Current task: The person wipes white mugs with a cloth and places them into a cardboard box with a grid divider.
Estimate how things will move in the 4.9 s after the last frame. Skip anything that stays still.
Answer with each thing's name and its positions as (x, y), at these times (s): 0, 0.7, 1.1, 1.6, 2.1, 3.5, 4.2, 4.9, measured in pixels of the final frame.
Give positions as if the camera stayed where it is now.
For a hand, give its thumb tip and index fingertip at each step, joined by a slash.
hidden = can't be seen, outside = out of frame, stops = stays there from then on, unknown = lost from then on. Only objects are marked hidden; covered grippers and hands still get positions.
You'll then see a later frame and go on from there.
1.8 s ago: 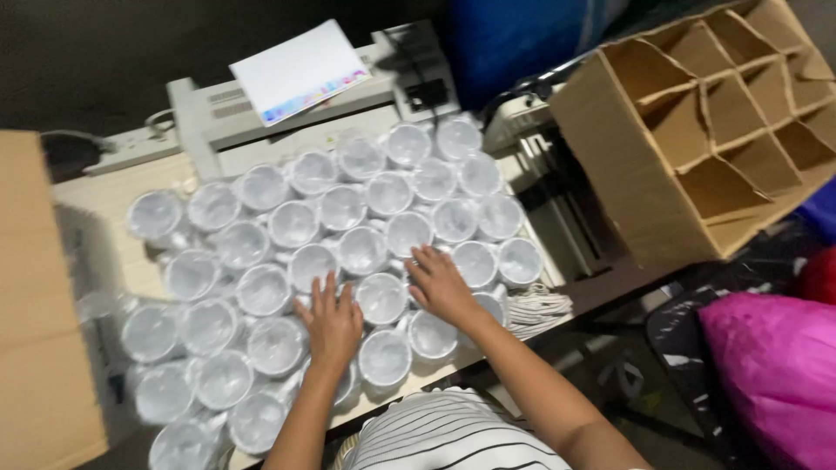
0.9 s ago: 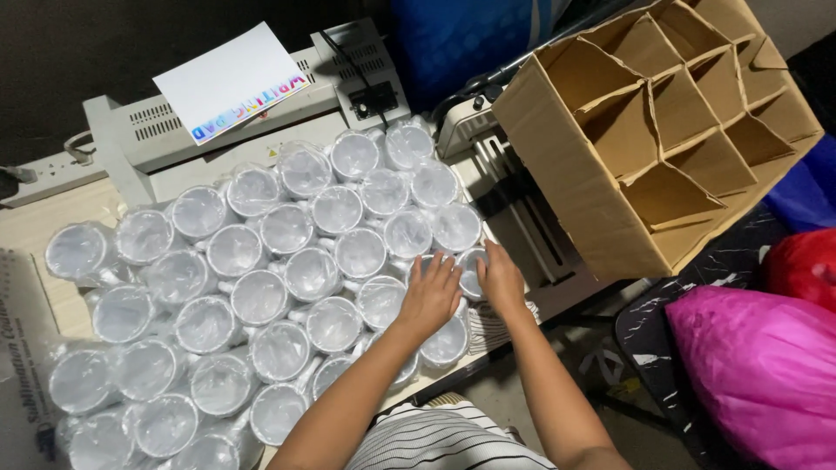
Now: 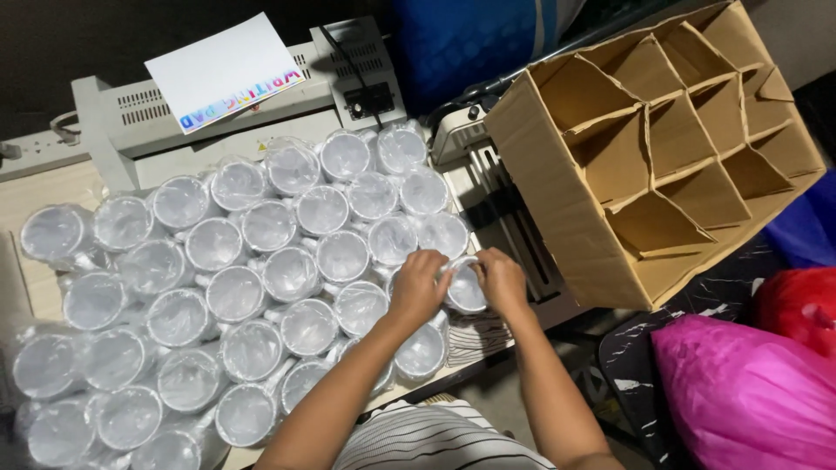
white ceramic mug: (465, 285) (364, 325) (308, 357) (278, 345) (249, 338) (265, 320) (301, 276) (296, 289)
clear plastic mug bag: (464, 285) (360, 314) (317, 320) (289, 317) (300, 306) (291, 289) (292, 285) (266, 235)
left hand: (451, 272)/(445, 262) (344, 270)/(384, 274) (300, 301)/(345, 291) (266, 298)/(316, 282) (251, 296)/(301, 276) (234, 283)/(275, 262) (220, 274)/(240, 265) (277, 281)/(277, 266)
right hand: (474, 265)/(477, 263) (378, 283)/(367, 268) (347, 250)/(341, 243) (349, 288)/(352, 290) (356, 289)/(355, 283) (357, 282)/(344, 280) (361, 265)/(350, 259) (352, 259)/(350, 268)

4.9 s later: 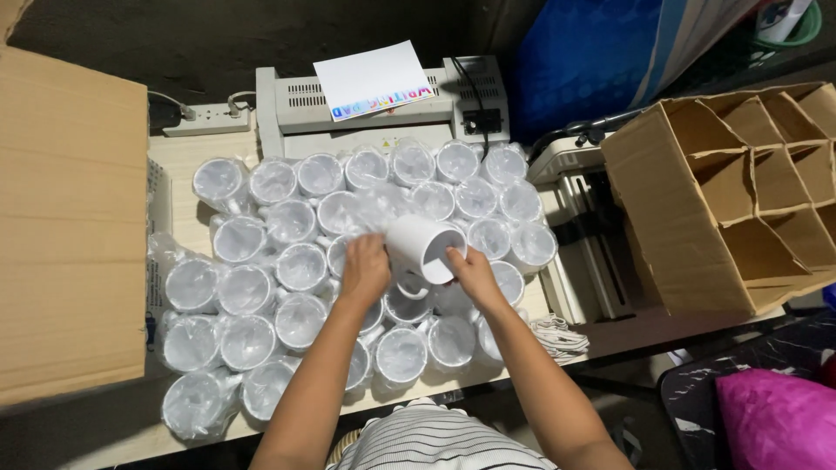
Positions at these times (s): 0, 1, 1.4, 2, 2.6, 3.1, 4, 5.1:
white ceramic mug: (426, 249) (421, 261) (398, 253) (419, 257) (422, 256) (334, 267) (360, 271) (355, 250)
striped cloth: (559, 338) (559, 338) (548, 350) (541, 336) (486, 222) (343, 259) (370, 312) (338, 316)
left hand: (381, 256)/(382, 243) (376, 235)/(411, 240) (363, 233)/(399, 234) (380, 234)/(417, 239) (375, 235)/(420, 239) (292, 255)/(332, 247) (314, 256)/(340, 250) (295, 232)/(335, 214)
right hand: (449, 249)/(442, 259) (450, 252)/(441, 262) (534, 341)/(536, 331) (541, 346)/(535, 320) (508, 248)/(503, 206) (367, 273)/(363, 256) (368, 323)/(347, 290) (334, 326)/(333, 262)

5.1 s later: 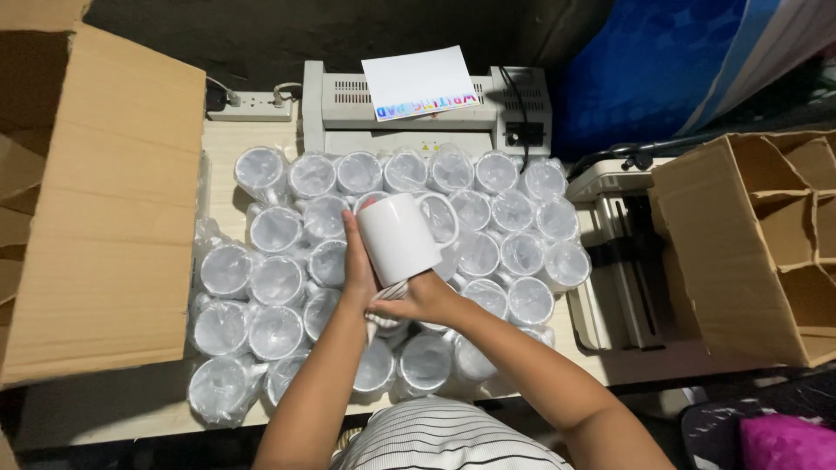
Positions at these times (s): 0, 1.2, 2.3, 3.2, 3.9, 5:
white ceramic mug: (398, 238) (423, 246) (407, 222) (407, 229) (415, 212) (399, 233)
striped cloth: (388, 300) (465, 265) (399, 288) (426, 286) (427, 276) hidden
left hand: (342, 214)/(378, 200) (397, 246)/(395, 199) (361, 213)/(390, 193) (348, 203)/(392, 195) (375, 206)/(387, 199) (346, 198)/(378, 196)
right hand: (373, 311)/(377, 247) (469, 204)/(425, 228) (414, 240)/(401, 221) (408, 279)/(400, 251) (402, 258)/(403, 237) (378, 280)/(376, 250)

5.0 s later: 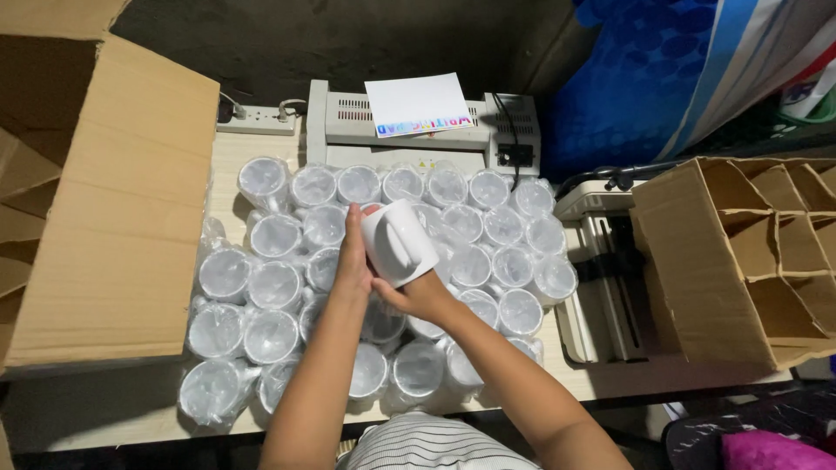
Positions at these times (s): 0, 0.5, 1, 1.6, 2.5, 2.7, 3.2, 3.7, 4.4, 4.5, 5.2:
white ceramic mug: (398, 243) (397, 237) (406, 228) (401, 227) (422, 232) (420, 241) (404, 246) (428, 234) (415, 237) (407, 238) (426, 251)
striped cloth: hidden (427, 279) (453, 240) (425, 189) (446, 264) (448, 209) (444, 284) (450, 298) (422, 308) (417, 308) (470, 268)
left hand: (350, 208)/(380, 208) (359, 225)/(386, 212) (383, 224)/(403, 219) (403, 235)/(413, 227) (370, 219)/(391, 213) (379, 237)/(413, 230) (368, 228)/(371, 210) (392, 234)/(406, 224) (369, 218)/(392, 211) (353, 222)/(399, 216) (397, 228)/(422, 224)
right hand: (377, 288)/(377, 258) (440, 223)/(414, 225) (447, 200)/(444, 209) (431, 214)/(430, 189) (443, 196)/(421, 200) (469, 181)/(441, 189) (434, 230)/(428, 235) (430, 255)/(425, 237) (393, 281)/(394, 242) (396, 276)/(395, 243) (460, 213)/(444, 228)

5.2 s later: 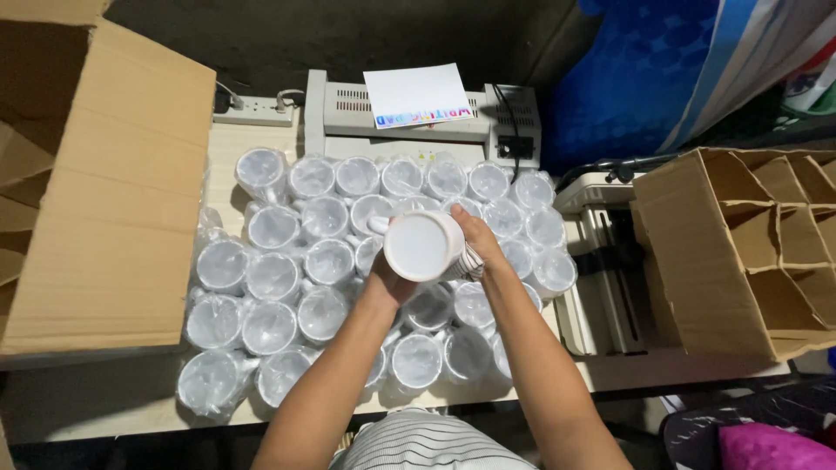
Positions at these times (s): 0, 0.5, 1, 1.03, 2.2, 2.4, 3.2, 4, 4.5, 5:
white ceramic mug: (423, 244) (427, 224) (409, 228) (405, 227) (437, 253) (433, 251) (423, 234) (430, 253) (458, 263) (424, 233)
striped cloth: (468, 261) (469, 209) (423, 211) (417, 211) (450, 209) (466, 209) (454, 276) (490, 267) (531, 260) (519, 265)
left hand: (395, 221)/(420, 217) (394, 220)/(410, 214) (409, 234)/(409, 219) (408, 235)/(408, 219) (391, 216)/(407, 219) (402, 241)/(433, 239) (394, 216)/(407, 186) (420, 220)/(455, 221) (447, 252)/(468, 254) (418, 234)/(405, 229)
right hand: (458, 206)/(442, 221) (480, 207)/(474, 194) (426, 243)/(423, 223) (424, 245)/(422, 225) (453, 199)/(443, 194) (460, 194)/(453, 189) (441, 240)/(426, 233) (467, 225)/(449, 232) (508, 246)/(508, 248) (496, 277)/(509, 249)

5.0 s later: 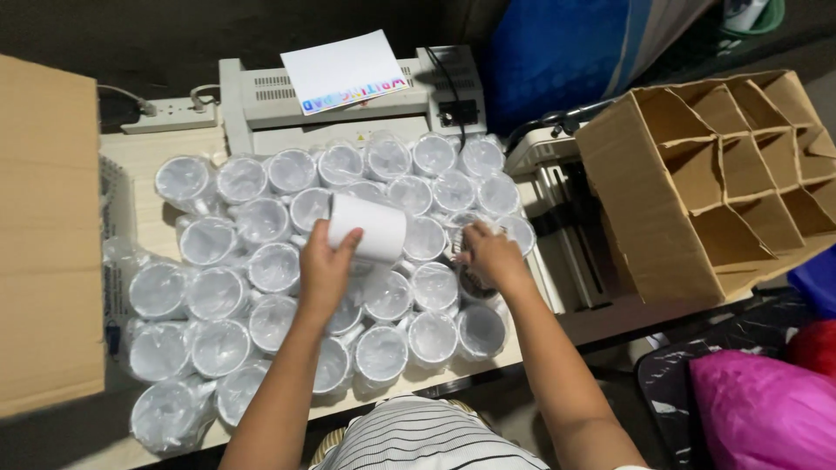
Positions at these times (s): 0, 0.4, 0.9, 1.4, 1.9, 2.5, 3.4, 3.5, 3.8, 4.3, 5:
white ceramic mug: (367, 228) (403, 224) (454, 217) (500, 220) (495, 223) (407, 259) (418, 249) (421, 247) (412, 237) (429, 229) (424, 213)
clear plastic mug bag: (363, 265) (363, 265) (363, 265) (363, 265) (330, 229) (313, 247) (242, 251) (225, 255) (313, 249) (322, 229) (328, 256)
left hand: (359, 231)/(348, 227) (426, 257)/(417, 250) (442, 273)/(442, 267) (359, 200)/(371, 180) (375, 214)/(378, 207) (356, 221)/(362, 212) (391, 257)/(399, 232) (394, 265)/(398, 242) (445, 291)/(453, 275) (413, 274)/(397, 255) (430, 320)/(430, 313)
right hand: (458, 257)/(467, 227) (439, 231)/(444, 240) (467, 239)/(457, 235) (502, 224)/(489, 220) (493, 227)/(472, 221) (421, 254)/(420, 232) (422, 244)/(423, 221) (425, 240)/(431, 212) (436, 231)/(425, 216) (428, 226)/(407, 215) (412, 220)/(391, 211)

